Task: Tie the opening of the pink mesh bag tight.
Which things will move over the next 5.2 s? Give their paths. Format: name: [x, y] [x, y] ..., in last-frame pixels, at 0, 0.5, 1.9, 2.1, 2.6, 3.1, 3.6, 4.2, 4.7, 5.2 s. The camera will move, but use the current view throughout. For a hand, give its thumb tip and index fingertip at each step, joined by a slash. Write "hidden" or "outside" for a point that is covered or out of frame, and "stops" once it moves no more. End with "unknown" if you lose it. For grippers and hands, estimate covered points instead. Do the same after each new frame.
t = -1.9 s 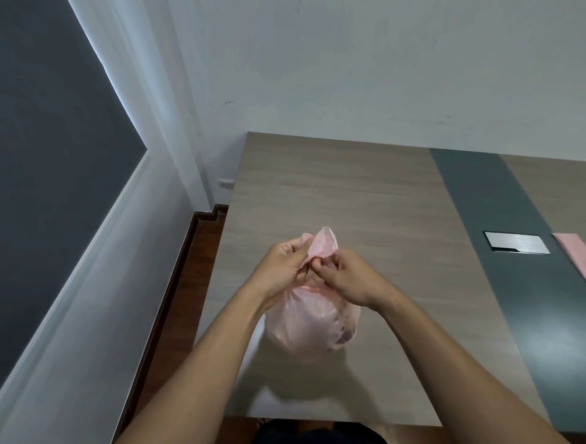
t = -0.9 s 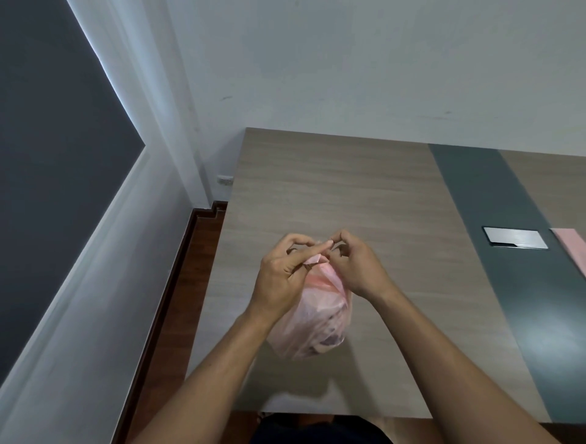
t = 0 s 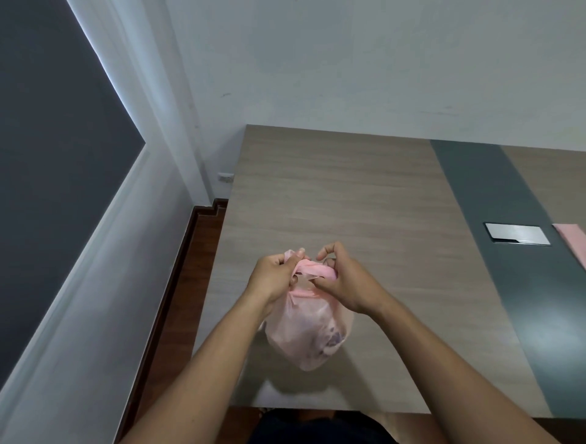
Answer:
pink plastic bag: [309, 318] [296, 321] [312, 299] [312, 302] [309, 312] [310, 302] [316, 318] [314, 321] [311, 305] [314, 338]
left hand: [302, 250]/[307, 267] [298, 259]/[300, 270] [312, 273]/[313, 270] [315, 275]/[316, 281] [289, 294]/[289, 296] [299, 262]/[287, 262] [305, 271]/[306, 276] [302, 274]/[317, 292] [319, 285]/[316, 276] [316, 297]/[308, 298]
right hand: [315, 280]/[320, 262] [304, 273]/[305, 268] [324, 254]/[322, 255] [314, 275]/[311, 265] [348, 284]/[336, 293] [334, 266]/[330, 278] [329, 274]/[316, 275] [331, 274]/[324, 260] [323, 285]/[319, 286] [327, 280]/[333, 290]

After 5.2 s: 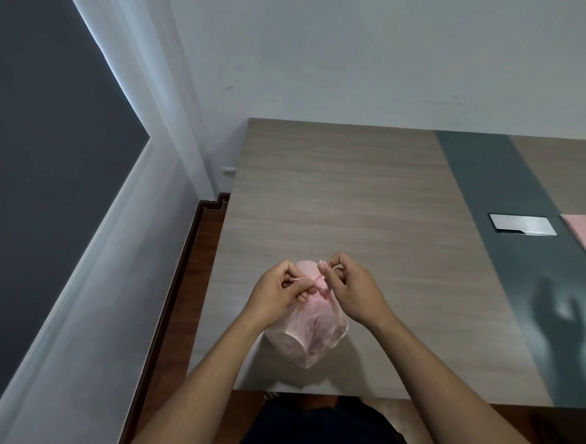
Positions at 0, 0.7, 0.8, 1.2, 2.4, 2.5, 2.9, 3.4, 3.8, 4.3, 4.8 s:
pink plastic bag: [309, 320] [306, 313] [307, 318] [304, 301] [307, 317] [305, 319] [310, 329] [277, 400] outside outside outside
left hand: [311, 281]/[304, 283] [305, 269]/[302, 270] [306, 272]/[301, 272] [300, 280]/[303, 279] [291, 299]/[291, 301] [291, 300]/[291, 301] [304, 322]/[300, 321] [272, 413]/[270, 406] outside outside outside
right hand: [321, 265]/[328, 275] [315, 280]/[312, 287] [313, 292]/[312, 290] [308, 279]/[317, 282] [321, 284]/[324, 285] [315, 293]/[317, 284] [326, 307]/[328, 309] [298, 388]/[284, 380] outside outside outside

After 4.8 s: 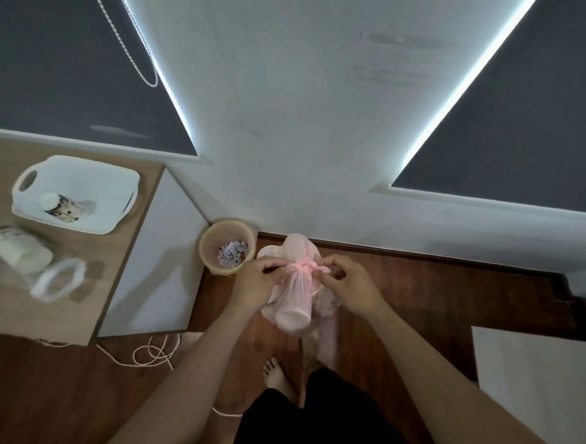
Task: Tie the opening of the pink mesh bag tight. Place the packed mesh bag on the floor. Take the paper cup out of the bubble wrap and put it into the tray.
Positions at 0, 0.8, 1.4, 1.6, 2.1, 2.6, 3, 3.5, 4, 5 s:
pink plastic bag: [297, 286] [287, 269] [272, 258] stops
clear plastic cup sleeve: [41, 268] [41, 268] [41, 268] [41, 268] [41, 268] [41, 268] [41, 268] [41, 268] [38, 265] outside
stack of patterned paper cups: [30, 255] [30, 255] [30, 255] [30, 255] [30, 255] [30, 255] [30, 255] [30, 255] [30, 255] outside
stack of patterned paper cups: [9, 242] [9, 242] [9, 242] [9, 242] [9, 242] [9, 242] [9, 242] [9, 242] [9, 242] outside
left hand: [291, 270]/[293, 262] [278, 254]/[278, 253] [269, 260]/[266, 253] [263, 257]/[262, 252] [235, 239]/[239, 235] [139, 281]/[147, 275] [2, 341]/[14, 330] outside outside outside
right hand: [315, 274]/[316, 266] [294, 254]/[294, 253] [288, 255]/[286, 254] [284, 251]/[282, 249] [273, 228]/[269, 224] [191, 244]/[189, 243] [92, 282]/[91, 281] [45, 280]/[58, 284] [21, 268]/[43, 278] outside

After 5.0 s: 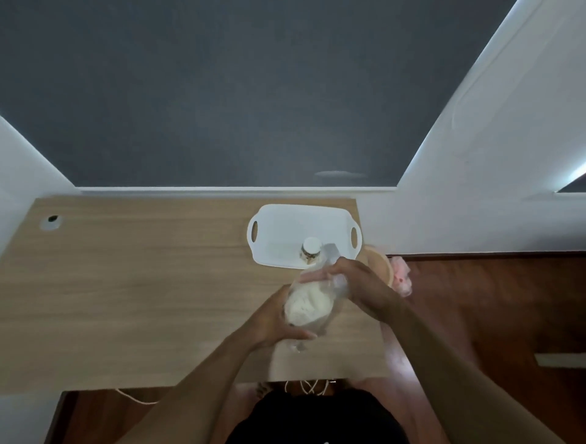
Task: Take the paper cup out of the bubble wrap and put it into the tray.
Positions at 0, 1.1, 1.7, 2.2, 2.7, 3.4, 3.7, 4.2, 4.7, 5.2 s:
clear plastic cup sleeve: [314, 298] [292, 270] [294, 273] [286, 269] [253, 259] [294, 234] [296, 229] [286, 231] [288, 242] [302, 260]
stack of patterned paper cups: [310, 300] [292, 266] [296, 265] [313, 259] [348, 230] [314, 248] [320, 249] [314, 238] stops
stack of patterned paper cups: [300, 312] [277, 268] [278, 270] [258, 270] [227, 281] [278, 268] [279, 262] [266, 263] [265, 266] [278, 266]
left hand: [317, 337]/[308, 286] [287, 287]/[282, 264] [295, 286]/[288, 267] [263, 288]/[266, 261] [252, 273]/[231, 265] [299, 248]/[278, 247] [295, 241]/[276, 242] [283, 242]/[266, 241] [285, 259]/[267, 244] [288, 275]/[275, 257]
right hand: [332, 268]/[307, 280] [308, 270]/[303, 273] [328, 273]/[327, 273] [323, 260]/[322, 260] [357, 223]/[354, 227] [314, 233]/[305, 247] [316, 234]/[314, 243] [317, 226]/[318, 240] [343, 202]/[340, 207] [342, 254]/[322, 252]

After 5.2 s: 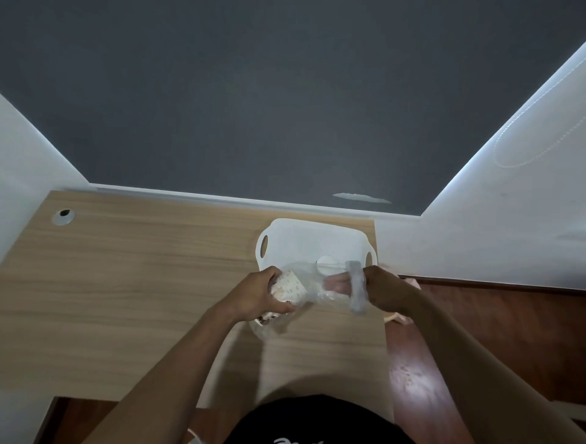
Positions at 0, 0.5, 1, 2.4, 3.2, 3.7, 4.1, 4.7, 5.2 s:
clear plastic cup sleeve: [309, 288] [322, 307] [328, 304] [307, 236] [319, 225] [308, 220] [304, 226] [281, 264] [268, 279]
stack of patterned paper cups: [328, 273] [328, 273] [328, 273] [328, 273] [328, 273] [328, 273] [328, 273] [321, 270] [319, 265]
stack of patterned paper cups: [284, 292] [308, 301] [316, 300] [305, 278] [341, 257] [334, 260] [327, 265] [327, 261] [322, 257]
left hand: [293, 311]/[281, 287] [308, 322]/[313, 298] [318, 327]/[313, 294] [294, 287]/[302, 272] [307, 259]/[306, 243] [297, 255]/[297, 241] [295, 260]/[293, 245] [277, 291]/[273, 277] [270, 310]/[268, 294]
right hand: [354, 292]/[333, 287] [340, 321]/[329, 305] [365, 311]/[364, 311] [334, 267]/[322, 273] [323, 269]/[333, 252] [319, 271]/[333, 257] [319, 273]/[336, 255] [321, 273]/[330, 250] [312, 304]/[338, 287]

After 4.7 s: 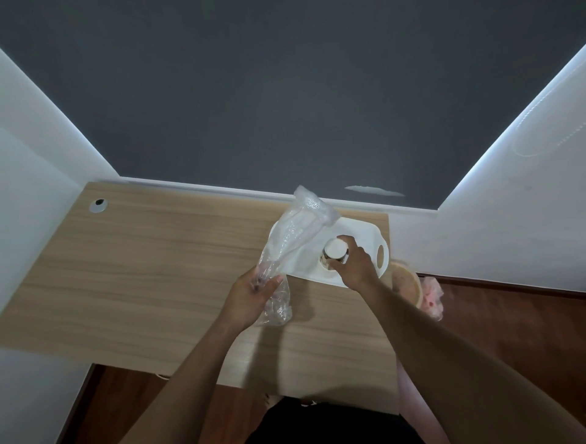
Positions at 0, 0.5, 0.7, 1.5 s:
clear plastic cup sleeve: [287, 249] [274, 262] [304, 267] [442, 315]
left hand: [282, 275]/[279, 262] [274, 292]/[273, 277] [305, 298]/[304, 283] [426, 312]/[422, 303]
right hand: [328, 261]/[339, 240] [319, 291]/[347, 277] [329, 295]/[322, 296] [451, 325]/[444, 326]

